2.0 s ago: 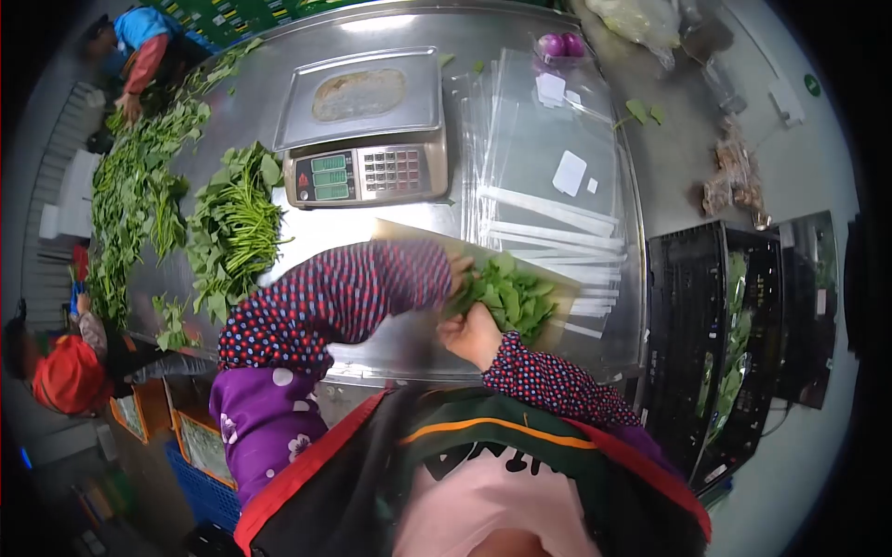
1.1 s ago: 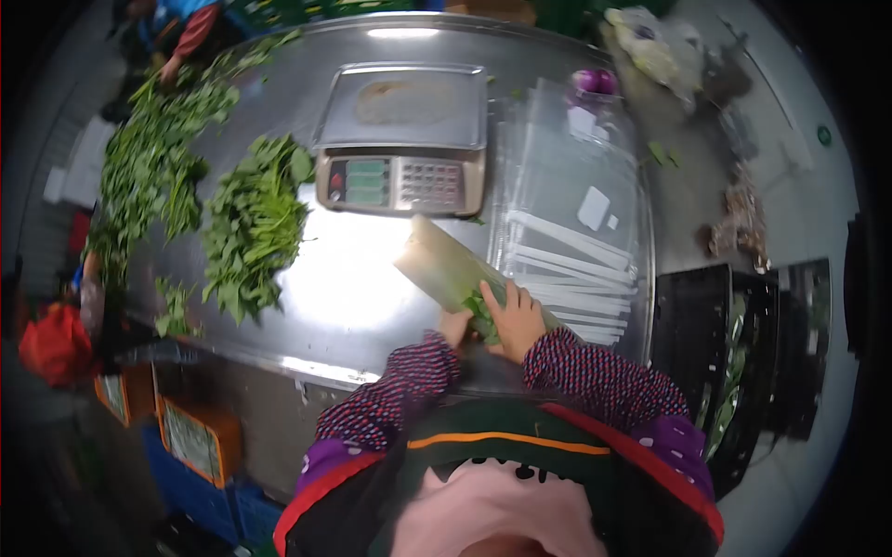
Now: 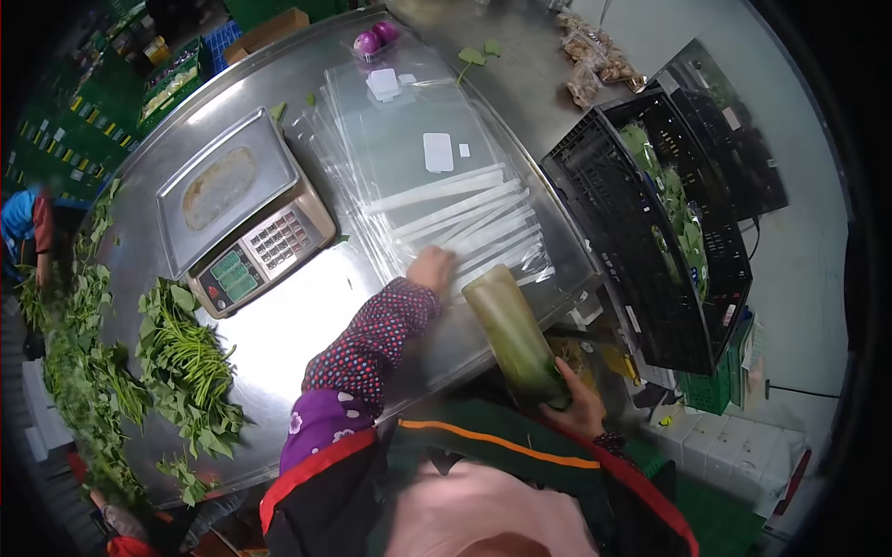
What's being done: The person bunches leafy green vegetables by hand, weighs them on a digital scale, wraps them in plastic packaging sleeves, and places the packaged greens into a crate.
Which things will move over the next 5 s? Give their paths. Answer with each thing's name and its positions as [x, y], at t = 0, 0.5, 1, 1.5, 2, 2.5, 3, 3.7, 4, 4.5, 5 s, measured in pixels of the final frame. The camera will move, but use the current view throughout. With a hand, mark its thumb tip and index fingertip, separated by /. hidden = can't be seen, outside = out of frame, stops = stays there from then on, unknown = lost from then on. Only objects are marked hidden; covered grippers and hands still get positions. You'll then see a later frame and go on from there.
bunch of leafy greens: [524, 356] [487, 297] [461, 290] [465, 284] [462, 285] [453, 282] [452, 276] [336, 346] [386, 372] [355, 382] [384, 387]
yellowish translucent wrapping sheet: [516, 338] [466, 285] [451, 272] [458, 273] [458, 273] [452, 275] [448, 272] [435, 318] [460, 334] [303, 412] [409, 117]
clear plastic bag with label: [425, 160] [414, 146] [412, 137] [420, 142] [422, 149] [430, 183] [435, 221] [385, 262] [376, 380] [378, 338] [385, 440]
left hand: [451, 267]/[454, 261] [428, 245]/[383, 237] [395, 229]/[385, 232] [401, 251]/[400, 251] [394, 230]/[371, 220] [401, 284]/[389, 272] [391, 309]/[388, 291] [142, 295]/[133, 225] [354, 421]/[268, 351] [346, 389]/[288, 325] [382, 450]/[395, 448]
right hand: [548, 404]/[562, 358] [537, 256]/[540, 247] [491, 219]/[492, 214] [504, 233]/[508, 225] [507, 233]/[505, 223] [508, 264]/[508, 249] [524, 272]/[521, 275] [573, 115]/[586, 147] [508, 282]/[510, 277] unknown

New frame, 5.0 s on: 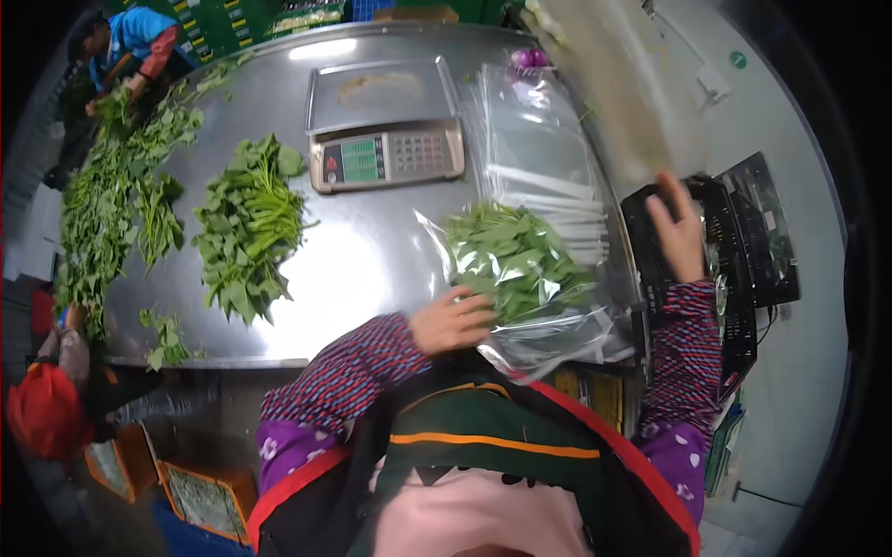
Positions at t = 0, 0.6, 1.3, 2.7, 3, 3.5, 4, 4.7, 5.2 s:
bunch of leafy greens: [514, 262] [496, 276] [506, 298] [508, 289] [522, 305] [538, 296] [480, 303] [491, 298] [665, 239]
yellowish translucent wrapping sheet: [623, 91] [545, 152] stops
clear plastic bag with label: [523, 285] [508, 303] [515, 327] [513, 311] [525, 327] [540, 278] [480, 308] [493, 299] [666, 237]
left hand: [474, 333]/[492, 330] [475, 395]/[462, 388] [475, 418]/[478, 415] [458, 399]/[473, 390] [455, 388]/[459, 381] [376, 177]/[384, 187] [406, 346]/[395, 348] [420, 352]/[445, 338] [679, 167]/[671, 167]
right hand: [662, 203]/[668, 180] [601, 359]/[604, 350] [507, 436]/[508, 434] [591, 356]/[583, 345] [598, 336]/[599, 331] [664, 172]/[653, 171] [547, 320]/[553, 322] [543, 360]/[549, 333] [660, 284]/[661, 258]

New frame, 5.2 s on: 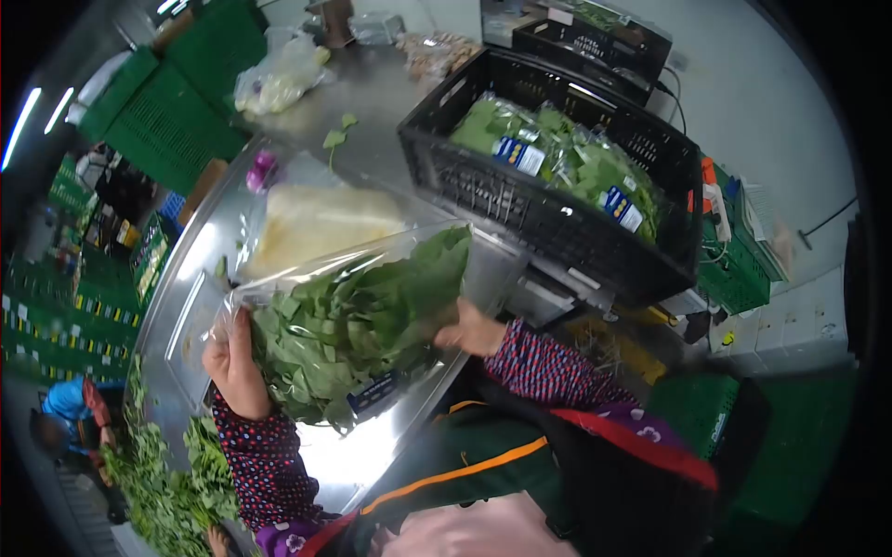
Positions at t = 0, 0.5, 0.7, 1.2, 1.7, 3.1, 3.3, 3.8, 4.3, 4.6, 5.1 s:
bunch of leafy greens: [348, 329] [556, 67] [510, 137] [507, 115] hidden hidden hidden hidden hidden hidden hidden
yellowish translucent wrapping sheet: [328, 234] [328, 234] [328, 234] [328, 234] [328, 234] [328, 234] [328, 234] [297, 248] [289, 350] [294, 357] [294, 357]
clear plastic bag with label: [348, 323] [558, 67] [511, 134] [507, 115] hidden hidden hidden hidden hidden hidden hidden
large bunch of leafy greens: [209, 466] [209, 466] [209, 466] [209, 466] [209, 466] [191, 341] [195, 342] [195, 342] [193, 345] [185, 349] [192, 341]
small bunch of leafy greens: hidden hidden hidden hidden hidden [170, 399] [185, 493] [245, 503] stops
left hand: [236, 315]/[248, 304] [536, 182]/[546, 149] [657, 229]/[683, 193] [452, 355]/[465, 275] [298, 480]/[297, 481] [177, 402]/[181, 405] [186, 465]/[188, 467] [245, 483]/[239, 490] [191, 397]/[192, 398] [193, 389]/[194, 388] [170, 455]/[173, 451]
right hand: [428, 330]/[417, 289] [604, 47]/[599, 47] [547, 116]/[543, 124] [502, 127]/[500, 111] [231, 412]/[222, 404] [183, 364]/[177, 345] [190, 355]/[186, 337] [312, 294]/[290, 271] [236, 385]/[220, 366] [187, 389]/[172, 387] [195, 376]/[182, 374]

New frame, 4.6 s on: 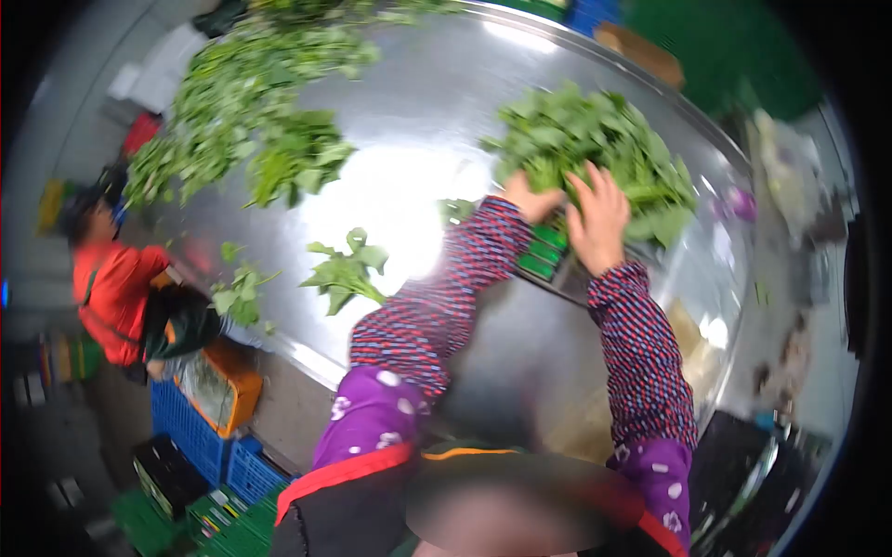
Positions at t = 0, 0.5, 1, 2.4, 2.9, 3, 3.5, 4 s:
handful of leafy greens: hidden [355, 137] [319, 297] [254, 299] [296, 282] [342, 276] [369, 272] [346, 222]
single leafy sprig: [456, 210] [456, 210] [456, 210] [450, 206] [414, 303] [410, 324] [438, 292] [494, 305]
left hand: [553, 194]/[542, 181] [435, 185]/[439, 180] [343, 319]/[358, 319] [319, 303]/[326, 301] [340, 319]/[344, 304] [359, 332]/[366, 320] [402, 334]/[409, 327] [388, 277]/[372, 274]
right hand: [576, 210]/[576, 177] [572, 194]/[568, 164] [462, 408]/[456, 403] [417, 234]/[428, 207] [403, 301]/[397, 296] [404, 320]/[397, 317] [430, 333]/[423, 326] [478, 374]/[472, 365]

